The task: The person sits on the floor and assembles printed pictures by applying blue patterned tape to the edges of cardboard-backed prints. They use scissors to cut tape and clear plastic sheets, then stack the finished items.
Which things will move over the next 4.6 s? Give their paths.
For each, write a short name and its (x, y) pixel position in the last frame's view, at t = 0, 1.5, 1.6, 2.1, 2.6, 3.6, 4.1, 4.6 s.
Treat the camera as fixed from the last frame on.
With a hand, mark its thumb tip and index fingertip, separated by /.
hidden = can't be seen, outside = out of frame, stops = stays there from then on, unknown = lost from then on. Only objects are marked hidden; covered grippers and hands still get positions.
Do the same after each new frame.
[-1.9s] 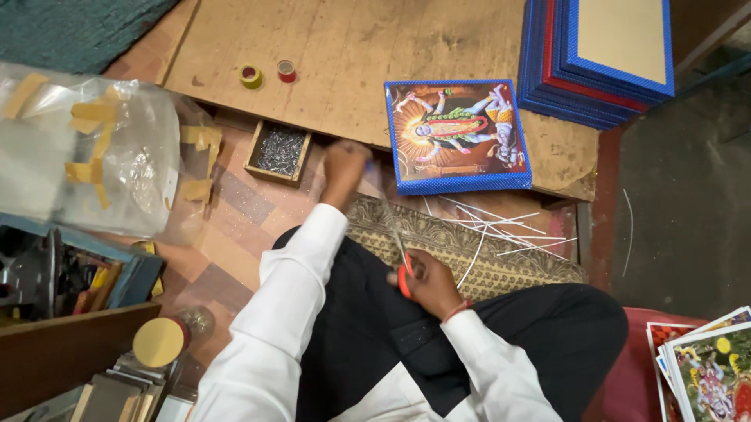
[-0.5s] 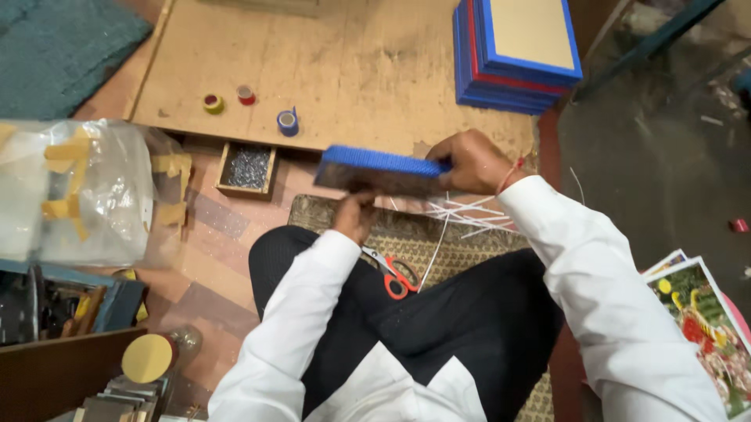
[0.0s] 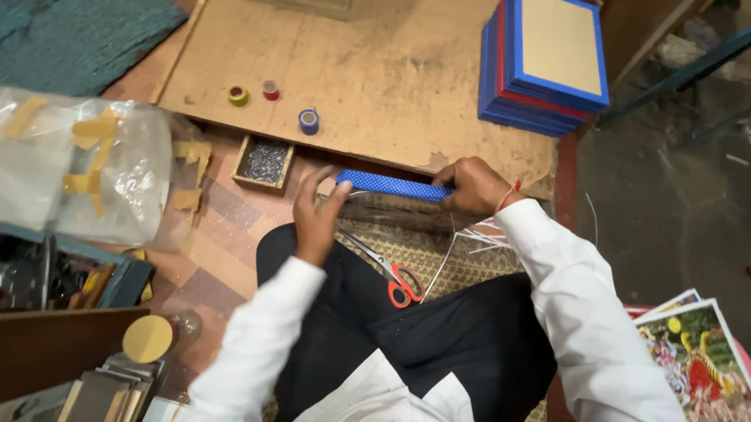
blue-edged Kali picture board: (393, 197) (414, 227) (413, 226) (419, 216) (423, 219) (412, 226) (412, 216) (415, 210)
left hand: (344, 188)/(330, 174) (349, 191)/(343, 209) (349, 187)/(344, 202) (352, 172)/(344, 193) (354, 171)/(349, 183) (345, 190)/(349, 187) (364, 202)/(367, 192) (357, 186)/(332, 163)
right hand: (445, 202)/(438, 185) (484, 220)/(487, 223) (484, 213)/(483, 219) (402, 225)/(394, 207) (377, 225)/(364, 202) (416, 224)/(417, 213) (465, 223)/(468, 211) (479, 221)/(508, 203)

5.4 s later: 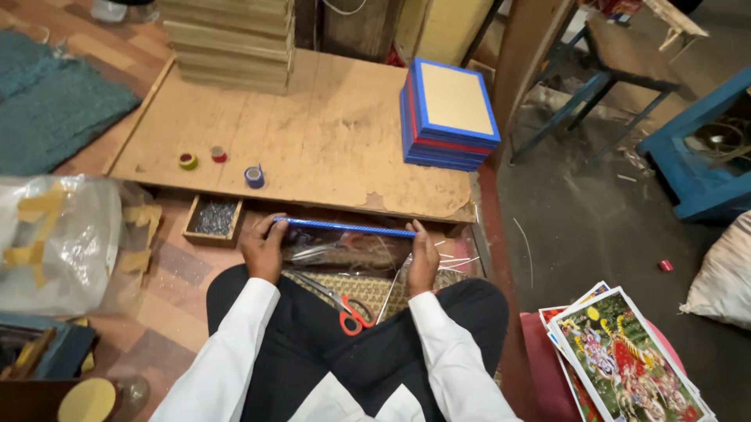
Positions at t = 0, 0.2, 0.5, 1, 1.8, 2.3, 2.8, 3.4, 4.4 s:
blue-edged Kali picture board: (345, 243) (353, 235) (380, 256) (361, 284) (327, 274) (363, 231) (400, 214) (394, 220) (413, 233)
left hand: (287, 212)/(285, 206) (292, 178)/(289, 174) (317, 163)/(319, 166) (336, 207)/(340, 212) (304, 171)/(303, 172) (361, 242)/(362, 223) (393, 293)/(385, 260) (392, 304)/(392, 276) (358, 277)/(357, 259)
right hand: (422, 227)/(414, 215) (437, 213)/(438, 212) (481, 206)/(470, 209) (440, 222)/(438, 208) (426, 287)/(419, 281) (452, 266)/(444, 264) (469, 258)/(457, 255) (460, 273)/(450, 269) (475, 280)/(462, 272)

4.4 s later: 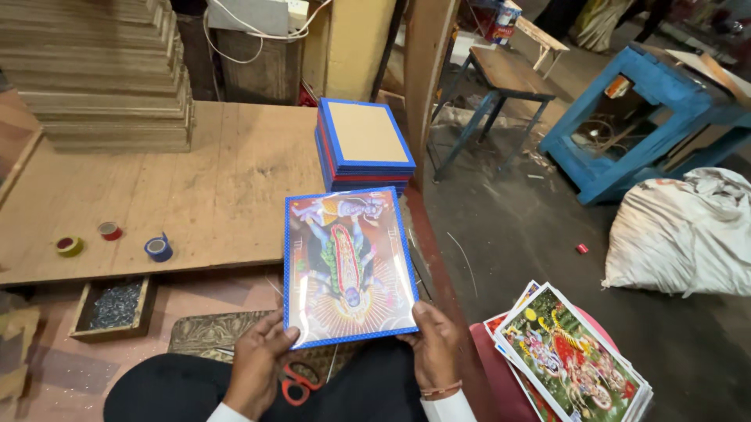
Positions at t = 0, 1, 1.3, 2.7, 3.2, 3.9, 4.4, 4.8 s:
blue-edged Kali picture board: (350, 266) (366, 119) (366, 120) stops
plain cardboard backing board: hidden hidden hidden hidden hidden outside (274, 170) (263, 223)
left hand: (295, 330)/(292, 309) (353, 132)/(339, 119) (351, 150)/(348, 132) (155, 11)/outside unknown
right hand: (420, 305)/(406, 298) (400, 132)/(402, 126) (400, 152)/(406, 138) (333, 298)/(318, 285) (325, 305)/(315, 296) (319, 264)/(317, 252) (346, 234)/(336, 229) (316, 253)/(311, 252)

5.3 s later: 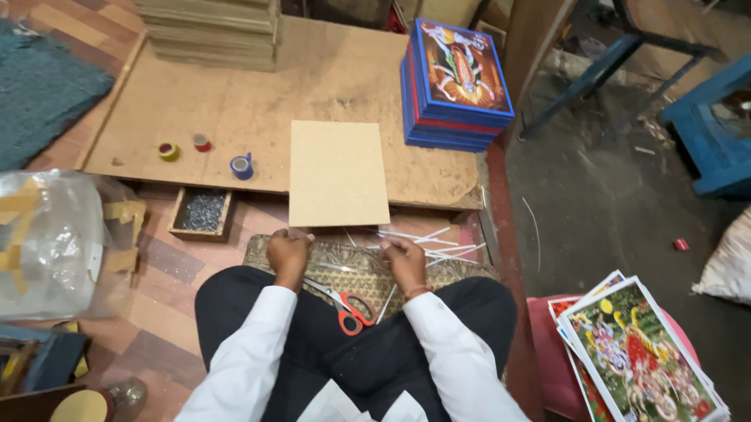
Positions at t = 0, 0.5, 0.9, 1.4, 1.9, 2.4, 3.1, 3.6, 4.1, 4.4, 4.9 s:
green deity print with tiger: (640, 355) (640, 355) (633, 372) (629, 375) (572, 380) (520, 337) (516, 314) (519, 311) (502, 280) (501, 272) (483, 295)
stack of printed pictures: (634, 355) (634, 355) (634, 355) (634, 355) (634, 355) (634, 355) (634, 355) (634, 355) (638, 378) (634, 375) (629, 374)
left hand: (316, 227)/(305, 229) (357, 299)/(352, 285) (365, 318)/(363, 289) (452, 340)/(455, 317) (534, 336)/(524, 313) (487, 315)/(497, 289) (481, 284)/(487, 258) (473, 275)/(479, 256) (447, 261)/(446, 244) (450, 260)/(446, 239) (434, 274)/(436, 246)
right hand: (384, 238)/(385, 233) (571, 355)/(588, 349) (572, 375)/(580, 362) (586, 382)/(585, 373) (534, 385)/(543, 381) (520, 395)/(515, 391) (519, 376)/(505, 371) (529, 379)/(532, 372) (591, 391)/(567, 377) (619, 383)/(588, 362) (598, 360)/(586, 349)

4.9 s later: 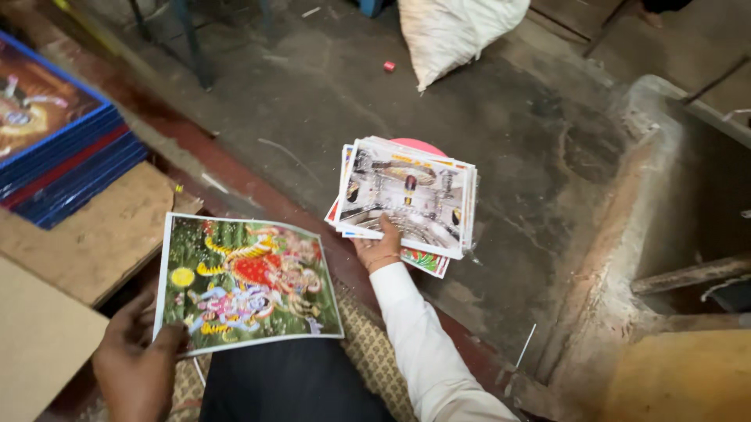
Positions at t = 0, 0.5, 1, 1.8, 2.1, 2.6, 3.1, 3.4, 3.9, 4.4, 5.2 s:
green deity print with tiger: (246, 281) (239, 297) (249, 271) (269, 237) (247, 229) (267, 229) (314, 242) (352, 239) (356, 216) hidden hidden
grey temple shrine print: (406, 197) (406, 198) (406, 197) (416, 195) (406, 196) (408, 194) (421, 183) (419, 183) (408, 193) (403, 206) (328, 173)
stack of printed pictures: (408, 199) (409, 200) (408, 200) (418, 197) (410, 197) (410, 196) (420, 185) (418, 185) (410, 192) (413, 199) (413, 199)
left hand: (173, 325)/(152, 298) (167, 340)/(144, 315) (186, 313)/(173, 282) (213, 282)/(199, 248) (204, 278)/(188, 245) (218, 272)/(203, 243) (262, 274)/(257, 245) (293, 243)/(298, 219) (342, 206)/(337, 198) (349, 248)/(338, 236) (276, 217)/(275, 217)
right hand: (386, 211)/(377, 210) (378, 211)/(374, 212) (381, 209)/(380, 212) (399, 206)/(395, 205) (393, 210)/(393, 211) (395, 207)/(391, 213) (408, 190)/(401, 195) (406, 186)/(401, 189) (394, 203)/(393, 209) (383, 248)/(378, 252) (389, 245)/(383, 234)

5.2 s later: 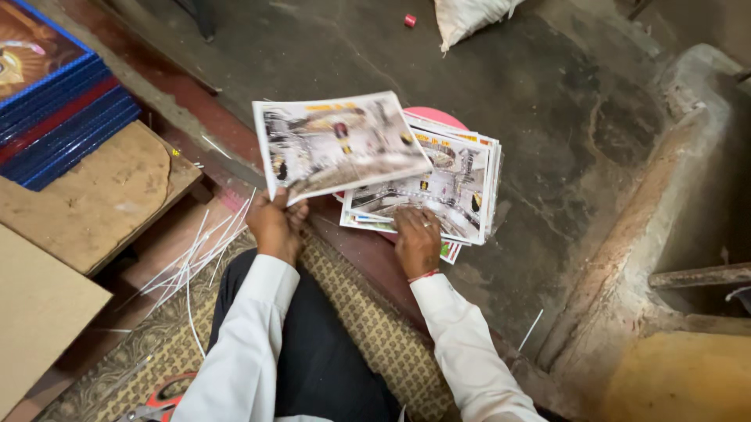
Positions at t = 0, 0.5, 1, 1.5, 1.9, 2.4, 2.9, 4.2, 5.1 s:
grey temple shrine print: (340, 143) (388, 189) (346, 175) (190, 157) (297, 190) (355, 173) (344, 180) stops
grey temple shrine print: (432, 185) (401, 241) (352, 185) (194, 162) (299, 196) (352, 179) (341, 191) stops
black Krishna print: hidden (457, 173) (457, 173) (416, 178) (432, 169) (423, 173) (407, 182) outside outside
stack of printed pictures: (432, 182) (432, 182) (432, 182) (422, 179) (441, 169) (432, 176) (411, 169) stops
left hand: (282, 188)/(281, 188) (316, 210)/(307, 212) (270, 193)/(260, 179) (114, 229)/(94, 213) (227, 220)/(216, 203) (352, 203)/(341, 192) (329, 217)/(321, 210) outside (32, 383)/outside
right hand: (402, 225)/(396, 213) (375, 248)/(365, 238) (375, 254)/(378, 246) (407, 196)/(387, 201) (425, 173)/(414, 176) (407, 187)/(399, 193) (407, 230)/(410, 210) (147, 200)/(138, 188) (116, 289)/(97, 265)

